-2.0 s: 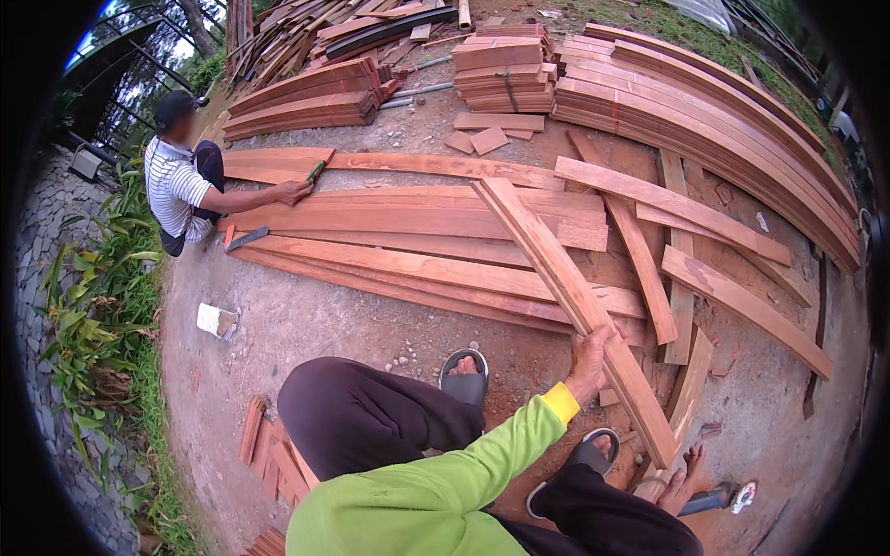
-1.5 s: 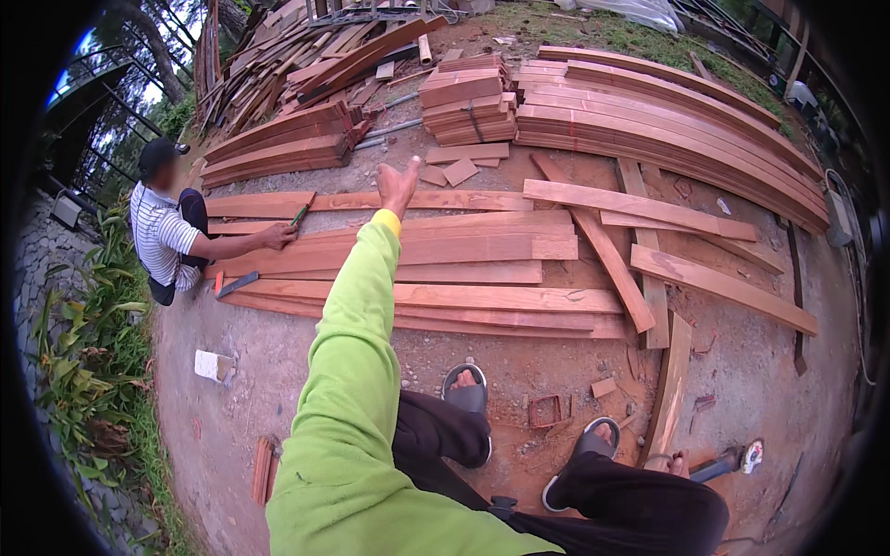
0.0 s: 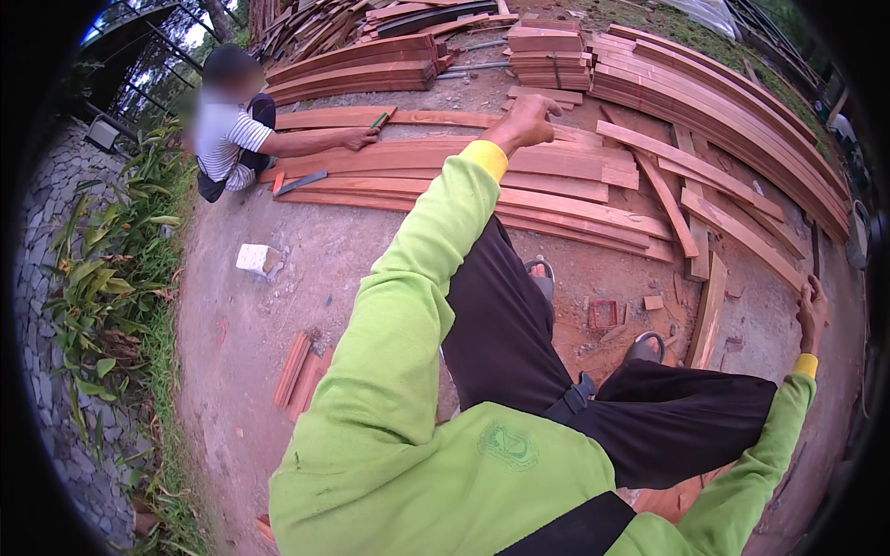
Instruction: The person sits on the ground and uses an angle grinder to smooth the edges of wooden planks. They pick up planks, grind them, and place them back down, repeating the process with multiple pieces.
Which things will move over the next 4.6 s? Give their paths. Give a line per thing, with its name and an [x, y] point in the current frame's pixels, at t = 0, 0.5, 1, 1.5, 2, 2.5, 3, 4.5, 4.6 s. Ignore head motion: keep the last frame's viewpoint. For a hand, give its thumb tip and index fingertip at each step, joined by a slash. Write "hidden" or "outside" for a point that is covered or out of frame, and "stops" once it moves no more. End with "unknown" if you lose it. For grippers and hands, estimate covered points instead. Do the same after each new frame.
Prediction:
long reddish wooden plank: [506, 197] [506, 197] [506, 197] [506, 197] [506, 197] [506, 197] [506, 197] [467, 211] [466, 214]
left hand: [552, 134]/[565, 113] [565, 465]/[690, 398] [519, 527]/[672, 507] [635, 285]/[635, 246] [597, 276]/[604, 255] [590, 302]/[605, 281] [606, 295]/[602, 275] [586, 278]/[595, 246] [581, 277]/[592, 242]
right hand: [808, 283]/[812, 273] [805, 259]/[810, 252] [801, 261]/[804, 253] [807, 272]/[809, 261] [801, 268]/[802, 258] [774, 257]/[777, 247] [720, 248]/[714, 226] [618, 227]/[609, 202] [623, 231]/[614, 204]

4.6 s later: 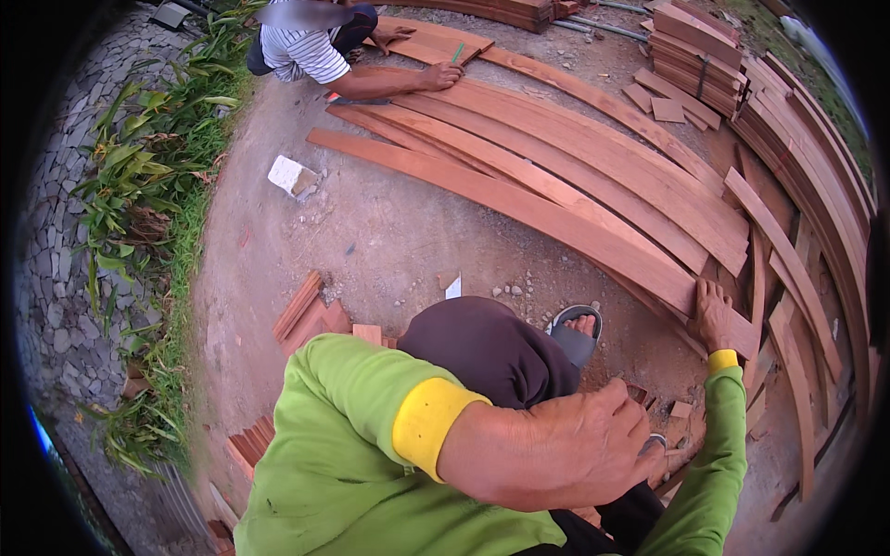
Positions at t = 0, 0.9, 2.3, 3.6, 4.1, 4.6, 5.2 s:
long reddish wooden plank: [535, 213] [583, 315] [727, 454] [711, 444] [721, 454] [721, 444] [718, 443]
corded angle grinder: hidden [695, 547] [695, 547] [695, 547] [657, 537] [660, 532] [660, 530]
left hand: [602, 473]/[647, 433] [534, 274]/[544, 253] [585, 306]/[612, 287] [667, 398]/[688, 385] [682, 413]/[701, 402] [680, 394]/[701, 380] [676, 391]/[700, 378]
right hand: [698, 314]/[705, 280] [748, 508]/[769, 474] [723, 462]/[736, 436] [699, 551]/[703, 554] [662, 538]/[656, 542] [674, 525]/[664, 529] [676, 527]/[668, 532]

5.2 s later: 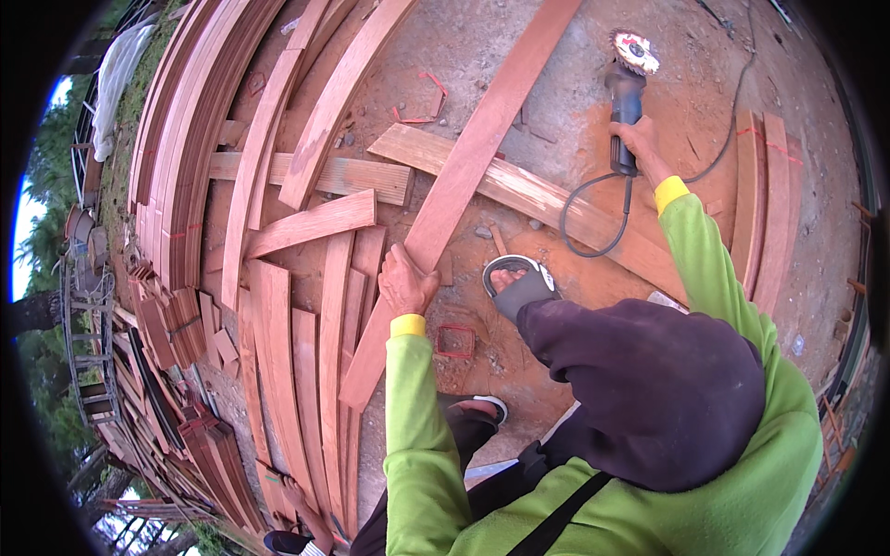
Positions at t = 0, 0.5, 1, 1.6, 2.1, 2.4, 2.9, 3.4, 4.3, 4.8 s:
long reddish wooden plank: [466, 164] [461, 175] [446, 181] [446, 181] [446, 181] [446, 181] [446, 181] [448, 195] [459, 185] [457, 186]
corded angle grinder: [627, 100] [624, 102] [582, 144] [583, 173] [611, 182] [617, 191] [582, 188] [555, 151] stops
left hand: [431, 273]/[403, 253] [428, 283]/[398, 267] [574, 202]/[555, 200] [631, 239]/[609, 190] [646, 253]/[632, 215] [651, 257]/[638, 213] [642, 245]/[616, 195] [463, 228]/[413, 205] [463, 231]/[425, 201] [463, 231]/[426, 202]
right hand: [608, 125]/[620, 126] [615, 115]/[617, 120] [594, 179]/[592, 184] [646, 146]/[599, 149] [669, 156]/[621, 167] [682, 145]/[631, 162] [625, 149]/[610, 160] [573, 164]/[589, 132] [583, 162]/[585, 125] [584, 165]/[583, 125]

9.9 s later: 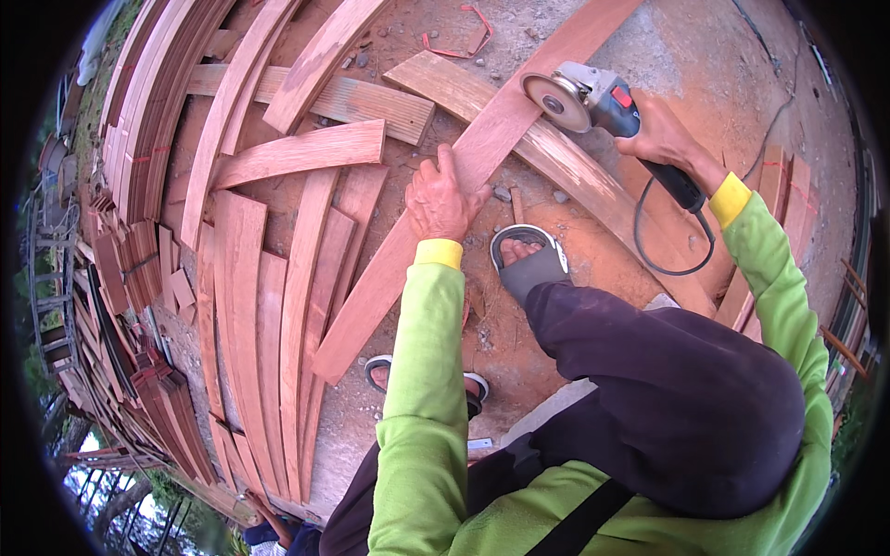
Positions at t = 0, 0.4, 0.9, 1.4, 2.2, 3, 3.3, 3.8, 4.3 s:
corded angle grinder: [617, 110] [615, 108] [615, 105] [614, 104] [610, 99] [606, 96] [603, 94] [599, 90] [597, 90]
right hand: [624, 139]/[628, 106] [622, 137]/[626, 102] [620, 134]/[625, 102] [620, 132]/[625, 99] [615, 128]/[621, 96] [611, 125]/[616, 93] [610, 122]/[614, 92] [605, 117]/[607, 84] [604, 117]/[606, 86]

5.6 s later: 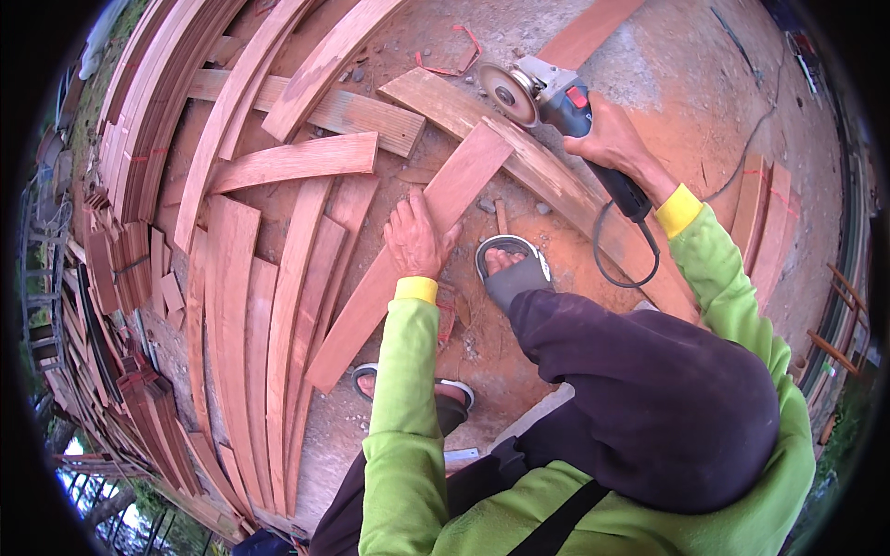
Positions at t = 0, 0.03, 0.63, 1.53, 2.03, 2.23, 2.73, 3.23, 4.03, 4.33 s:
corded angle grinder: [572, 111] [571, 111] [571, 107] [618, 106] [625, 143] [626, 153] [630, 158] [621, 158] [632, 129] [628, 128]
left hand: [457, 223]/[416, 192] [457, 223]/[417, 192] [460, 223]/[420, 192] [581, 212]/[538, 176] [633, 238]/[624, 198] [627, 242]/[613, 204] [635, 241]/[607, 202] [638, 239]/[601, 200] [562, 226]/[538, 213] [559, 228]/[534, 217]
right hand: [571, 137]/[587, 111] [570, 138]/[586, 112] [572, 136]/[587, 108] [599, 114]/[612, 99] [673, 128]/[613, 123] [666, 140]/[611, 133] [663, 146]/[614, 149] [609, 154]/[603, 158] [621, 117]/[618, 123] [617, 116]/[615, 122]

